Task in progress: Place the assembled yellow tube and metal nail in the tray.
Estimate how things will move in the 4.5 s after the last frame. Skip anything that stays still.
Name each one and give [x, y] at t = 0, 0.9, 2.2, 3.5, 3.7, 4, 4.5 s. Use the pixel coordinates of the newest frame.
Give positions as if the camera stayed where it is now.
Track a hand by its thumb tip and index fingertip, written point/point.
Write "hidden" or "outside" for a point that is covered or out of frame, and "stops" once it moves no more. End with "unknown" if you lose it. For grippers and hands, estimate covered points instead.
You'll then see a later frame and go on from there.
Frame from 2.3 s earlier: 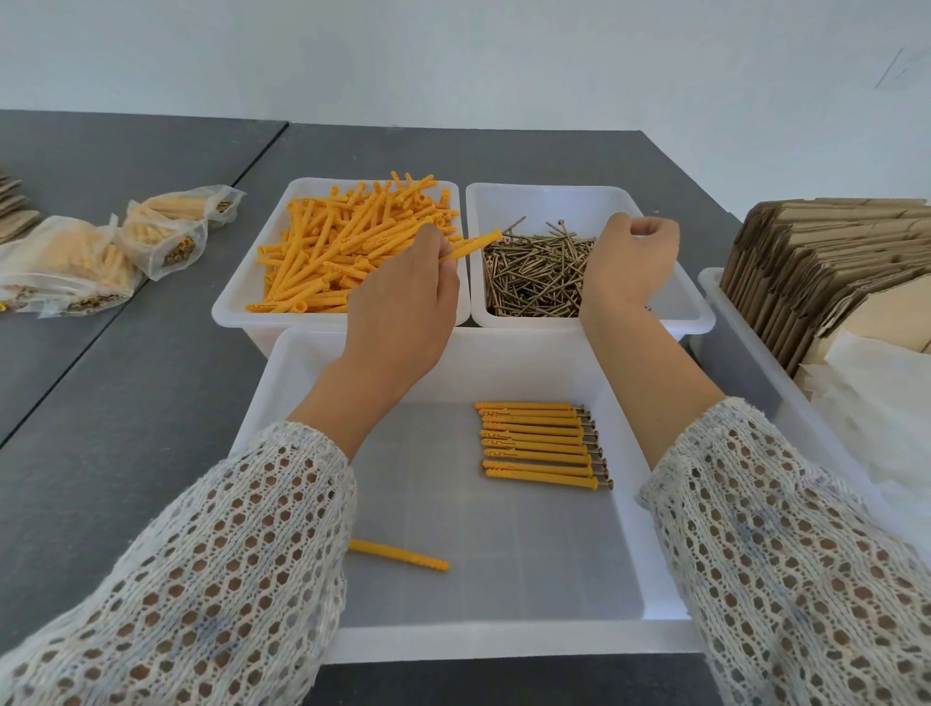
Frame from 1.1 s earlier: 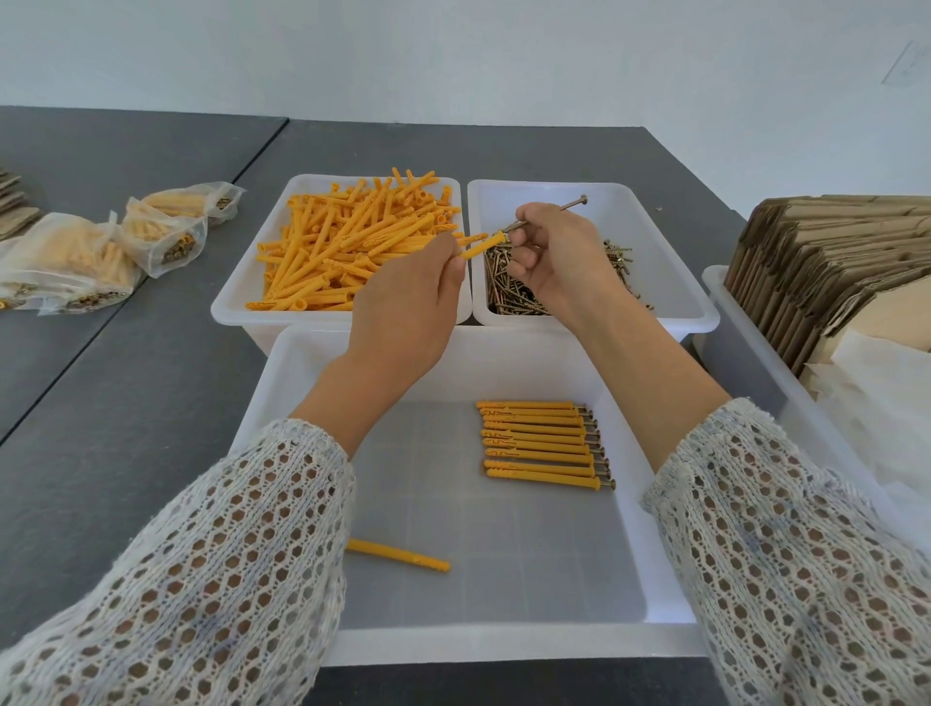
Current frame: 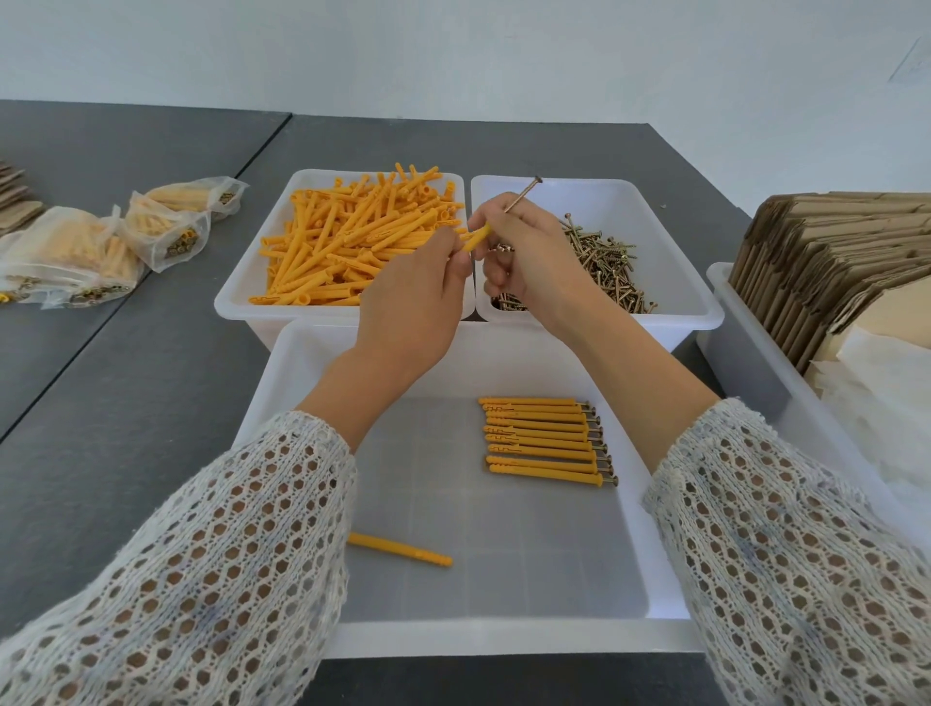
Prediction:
yellow plastic tube: [473, 239] [572, 413] [590, 488] [549, 483] stops
metal nail: [516, 199] [603, 406] [613, 493] stops
yellow plastic tube: hidden hidden hidden hidden hidden [419, 243] [462, 247]
left hand: [457, 243]/[453, 266] [567, 421]/[555, 424] [591, 470]/[569, 461] [448, 283]/[450, 267] [435, 277]/[447, 272] [417, 243]/[435, 234] [427, 258]/[459, 227]
right hand: [485, 217]/[475, 232] [596, 244]/[572, 238] [582, 246]/[555, 241] [537, 299]/[543, 304] [552, 293]/[544, 298] [556, 266]/[540, 268] [517, 229]/[524, 222]

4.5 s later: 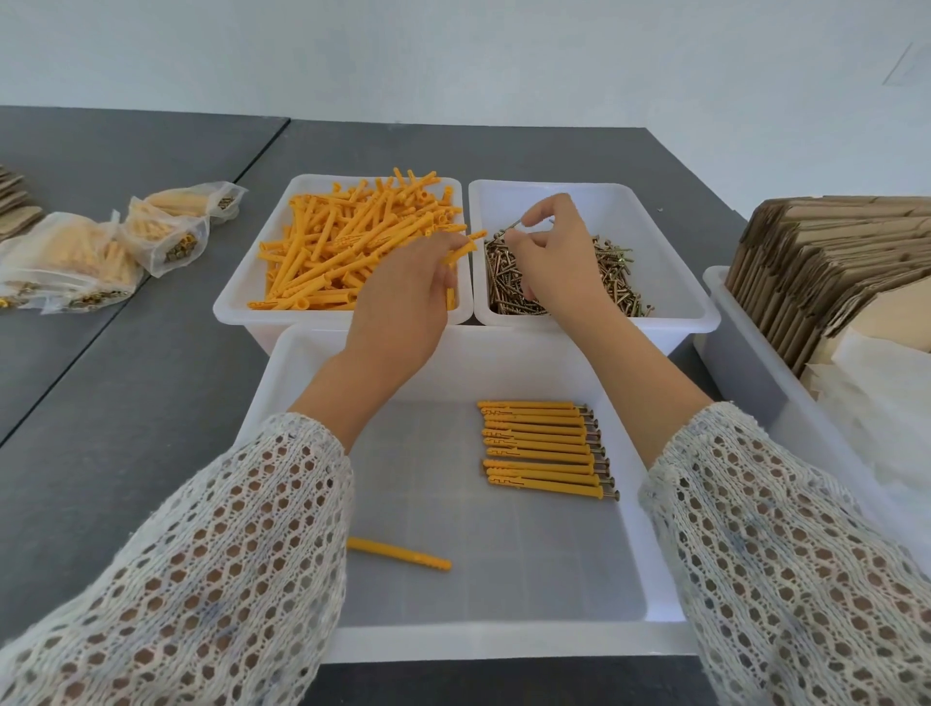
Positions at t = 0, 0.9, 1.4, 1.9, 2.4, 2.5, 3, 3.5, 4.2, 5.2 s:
yellow plastic tube: [460, 252] [451, 265] [508, 272] [553, 386] [601, 507] [597, 502] [547, 505] stops
metal nail: [508, 230] [469, 264] [533, 253] [577, 380] [621, 508] stops
left hand: [425, 263]/[457, 231] [414, 263]/[454, 246] [490, 279]/[511, 285] [567, 473]/[557, 460] [594, 502]/[581, 478] [595, 500]/[580, 478] [593, 391]/[568, 385] [429, 275]/[429, 258] [438, 285]/[439, 288] [437, 215]/[459, 251]
right hand: [514, 233]/[522, 227] [480, 265]/[468, 266] [567, 162]/[502, 203] [574, 215]/[543, 228] [561, 231]/[539, 235] [558, 232]/[539, 237] [552, 272]/[559, 275] [543, 298]/[541, 298] [560, 292]/[541, 296] [541, 233]/[531, 221]

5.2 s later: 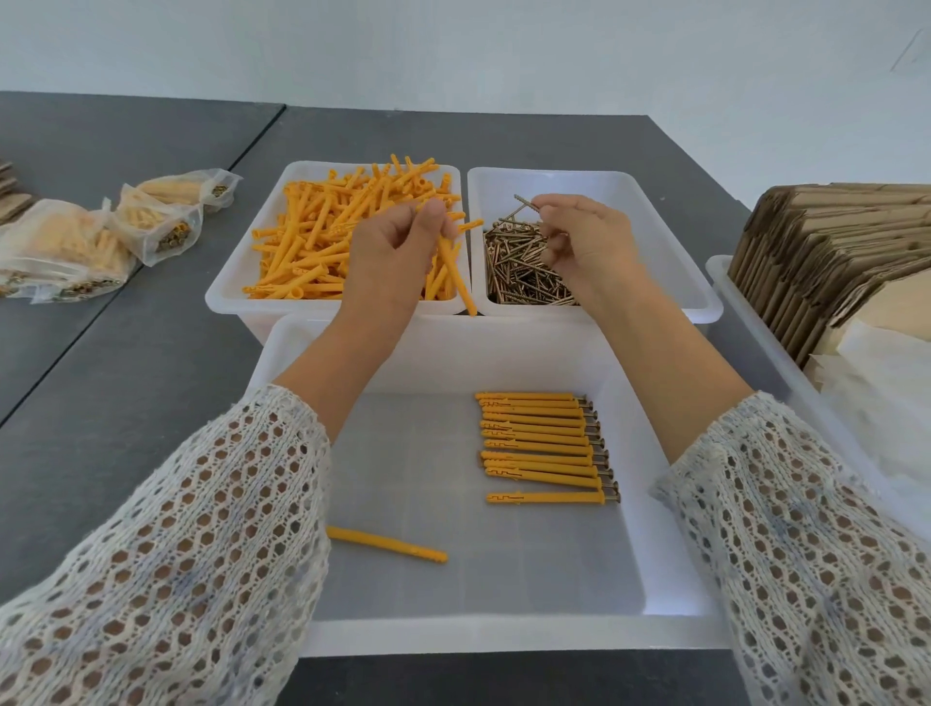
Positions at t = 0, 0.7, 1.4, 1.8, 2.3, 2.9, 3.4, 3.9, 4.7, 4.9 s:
yellow plastic tube: [454, 272] [483, 268] [562, 416] [613, 510] [594, 505] [600, 500] hidden hidden [548, 507] [548, 507]
metal nail: [529, 205] [528, 221] [589, 396] [629, 509] [615, 511] stops
left hand: [433, 201]/[456, 238] [487, 265]/[463, 307] [565, 326]/[521, 359] [634, 511]/[592, 492] [597, 513]/[567, 485] [608, 505]/[575, 486] [615, 507]/[592, 489] [619, 507]/[593, 485] [447, 276]/[434, 290] [447, 274]/[436, 285]
right hand: [541, 221]/[531, 209] [535, 194]/[514, 221] [579, 201]/[533, 230] [560, 222]/[531, 233] [555, 228]/[526, 236] [548, 241]/[522, 244] [547, 246]/[521, 249] [547, 247]/[521, 249] [531, 287]/[532, 287] [524, 290]/[527, 298]

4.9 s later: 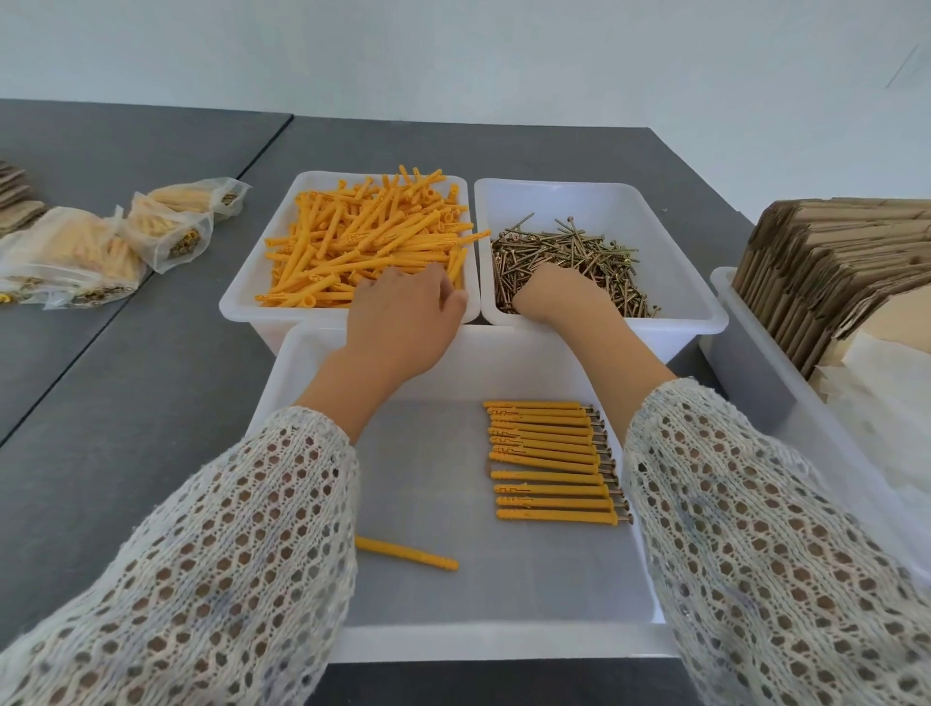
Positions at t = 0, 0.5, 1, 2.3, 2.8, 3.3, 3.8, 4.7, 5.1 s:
yellow plastic tube: hidden hidden [406, 254] [466, 317] [462, 314] [460, 313] [531, 397] [610, 538] [609, 531]
metal nail: hidden hidden hidden [512, 234] [517, 227] [498, 235] [576, 333] [631, 541] [630, 537]
left hand: [456, 284]/[445, 294] [445, 276]/[442, 263] [413, 253]/[415, 243] [485, 273]/[479, 310] [484, 267]/[479, 306] [485, 265]/[479, 307] [574, 354]/[548, 395] [607, 530]/[582, 507] [601, 511]/[576, 498]
right hand: [531, 300]/[534, 308] [551, 286]/[544, 285] [536, 245]/[534, 239] [510, 215]/[511, 223] [521, 216]/[544, 198] [493, 206]/[507, 208] [575, 225]/[549, 233] [564, 248]/[541, 240] [558, 253]/[536, 243]

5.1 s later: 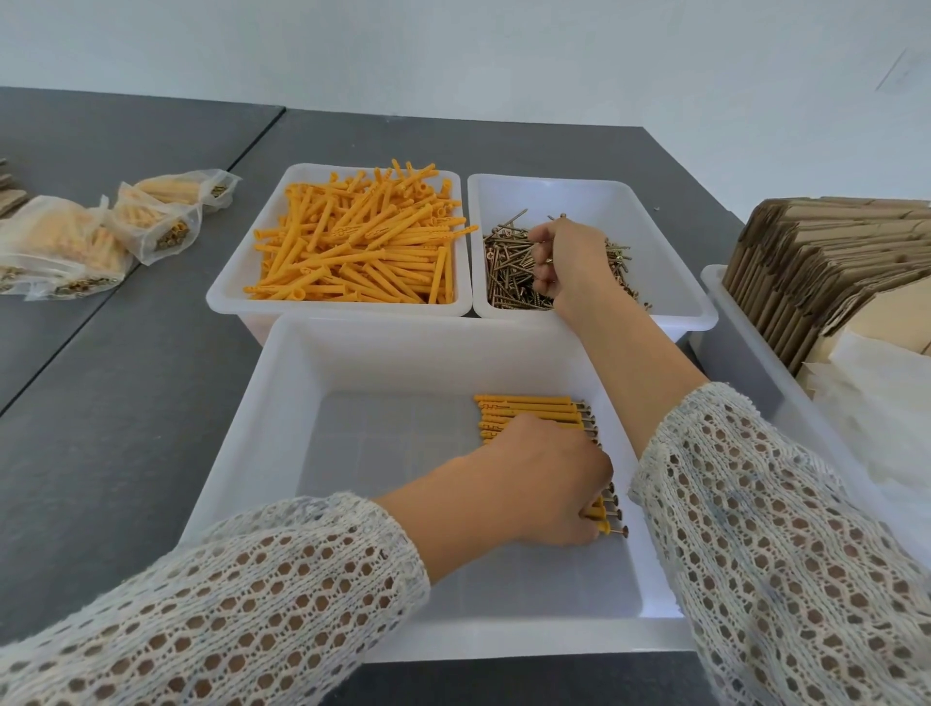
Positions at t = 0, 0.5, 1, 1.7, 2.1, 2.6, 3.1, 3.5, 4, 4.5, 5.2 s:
yellow plastic tube: [598, 525] [552, 528] stops
yellow plastic tube: hidden hidden hidden hidden [459, 275] [461, 210] [470, 249] [464, 236] [507, 263] [562, 298] [596, 490]
metal nail: hidden hidden hidden hidden [543, 190] [567, 183] [519, 213] [504, 207] [466, 195] [581, 295] [600, 412]
left hand: [590, 506]/[566, 493] [529, 312]/[513, 329] [420, 277]/[401, 248] [418, 269]/[438, 268] [454, 241]/[452, 229] [464, 221]/[466, 242] [472, 241]/[463, 265] [458, 235]/[455, 262] [443, 210]/[450, 232] [551, 304]/[549, 331] [590, 475]/[567, 463]
right hand: [551, 249]/[528, 238] [518, 288]/[529, 299] [513, 293]/[526, 307] [549, 210]/[548, 245] [559, 225]/[566, 195] [550, 189]/[539, 224] [519, 204]/[497, 231] [484, 213]/[470, 237] [455, 199]/[443, 244] [562, 217]/[526, 232] [556, 233]/[529, 233]

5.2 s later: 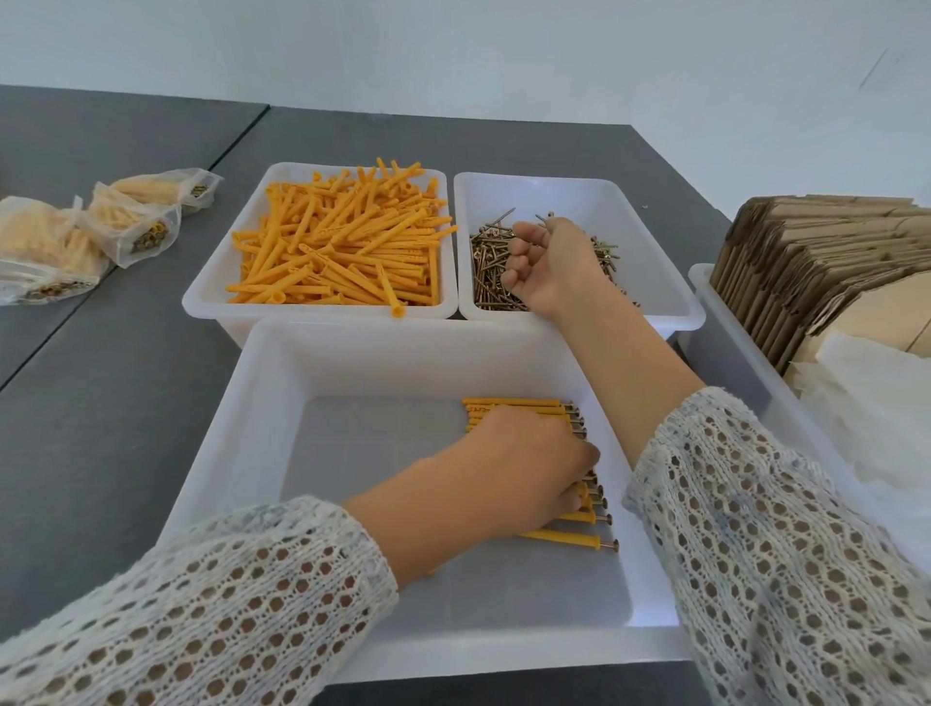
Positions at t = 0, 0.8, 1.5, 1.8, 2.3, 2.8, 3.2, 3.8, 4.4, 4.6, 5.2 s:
yellow plastic tube: [585, 495] [589, 535] [584, 527] [584, 528] [560, 528] [535, 528] stops
metal nail: [587, 416] [608, 533] stops
yellow plastic tube: [388, 290] [388, 290] [388, 290] [388, 290] [388, 290] [398, 297] [406, 303] [442, 232] [461, 223] [471, 234] [478, 240]
left hand: [579, 478]/[555, 467] [595, 555]/[572, 516] [602, 531]/[569, 508] [610, 541]/[580, 509] [623, 552]/[586, 526] [473, 260]/[474, 274] [367, 274]/[402, 277] [445, 240]/[423, 275] [455, 234]/[449, 269] [468, 246]/[453, 279] [474, 251]/[459, 284]
right hand: [543, 233]/[515, 233] [539, 233]/[512, 234] [536, 231]/[509, 234] [536, 231]/[506, 235] [532, 237]/[516, 255] [518, 290]/[527, 303] [523, 295]/[520, 296] [539, 298]/[539, 297] [527, 299]/[533, 302] [526, 299]/[532, 302] [520, 301]/[523, 307]

